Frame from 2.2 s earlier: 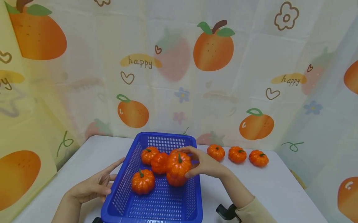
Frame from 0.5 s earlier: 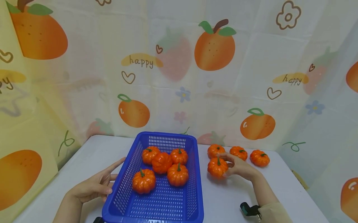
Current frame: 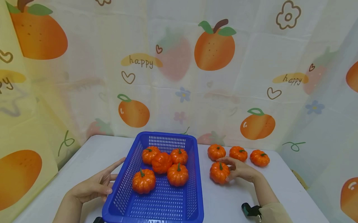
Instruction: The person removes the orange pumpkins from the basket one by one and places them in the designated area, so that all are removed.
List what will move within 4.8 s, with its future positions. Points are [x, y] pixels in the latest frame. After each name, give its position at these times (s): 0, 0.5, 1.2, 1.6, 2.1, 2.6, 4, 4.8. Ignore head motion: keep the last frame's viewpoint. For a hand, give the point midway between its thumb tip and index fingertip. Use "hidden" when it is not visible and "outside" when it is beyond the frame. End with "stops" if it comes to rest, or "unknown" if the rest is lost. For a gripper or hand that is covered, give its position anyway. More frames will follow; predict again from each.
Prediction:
small orange pumpkin: [178, 175] [178, 175] [178, 175] [178, 175] [178, 175] [178, 175] [171, 185] [167, 195]
right hand: [218, 169] [218, 168] [221, 163] [222, 154] [212, 147] [193, 148] [165, 178] [163, 193]

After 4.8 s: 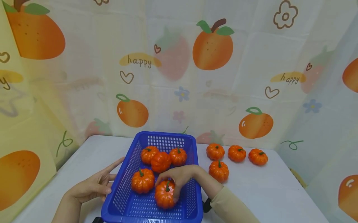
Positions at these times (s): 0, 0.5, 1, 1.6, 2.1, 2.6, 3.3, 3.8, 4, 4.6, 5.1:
small orange pumpkin: [166, 195] [163, 187] [167, 172] [187, 156] [209, 149] [227, 152] [241, 163] [243, 170] stops
right hand: [162, 192] [158, 185] [163, 169] [183, 153] [206, 145] [224, 149] [239, 160] [241, 166] stops

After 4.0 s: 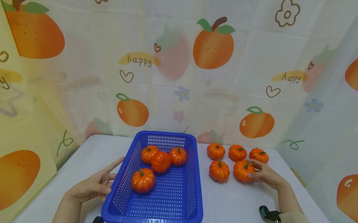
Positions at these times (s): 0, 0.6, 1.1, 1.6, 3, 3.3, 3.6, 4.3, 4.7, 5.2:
right hand: [242, 167] [242, 167] [243, 165] [247, 159] [211, 138] [198, 133] [183, 126] [141, 145] [138, 160] [137, 174]

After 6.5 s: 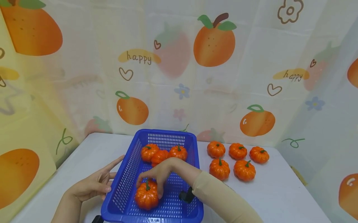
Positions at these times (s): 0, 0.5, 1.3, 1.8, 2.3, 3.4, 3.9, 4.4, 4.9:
small orange pumpkin: [147, 195] [149, 193] [151, 166] [165, 151] [182, 142] [240, 140] [261, 151] [270, 164] [269, 172]
right hand: [145, 191] [146, 190] [146, 163] [160, 148] [178, 139] [237, 137] [258, 146] [266, 160] [266, 167]

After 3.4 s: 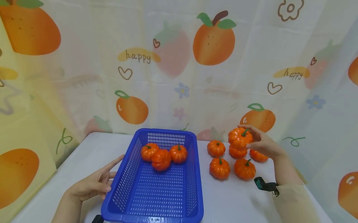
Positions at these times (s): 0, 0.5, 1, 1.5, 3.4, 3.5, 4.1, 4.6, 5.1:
small orange pumpkin: [240, 139] [261, 149] [270, 163] [269, 171] stops
right hand: [237, 135] [258, 145] [266, 159] [266, 166] [287, 145] [286, 143] [250, 113] [199, 107] [161, 123]

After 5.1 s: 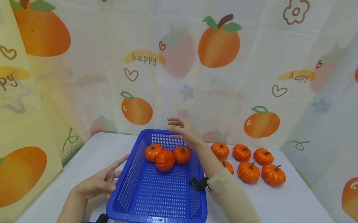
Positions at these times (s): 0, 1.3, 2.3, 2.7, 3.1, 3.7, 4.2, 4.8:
small orange pumpkin: [165, 161] [164, 162] [160, 152] [167, 137] [183, 131] [204, 136] [220, 145] [227, 167]
right hand: [166, 124] [158, 160] [157, 151] [166, 138] [182, 132] [204, 137] [221, 145] [226, 165]

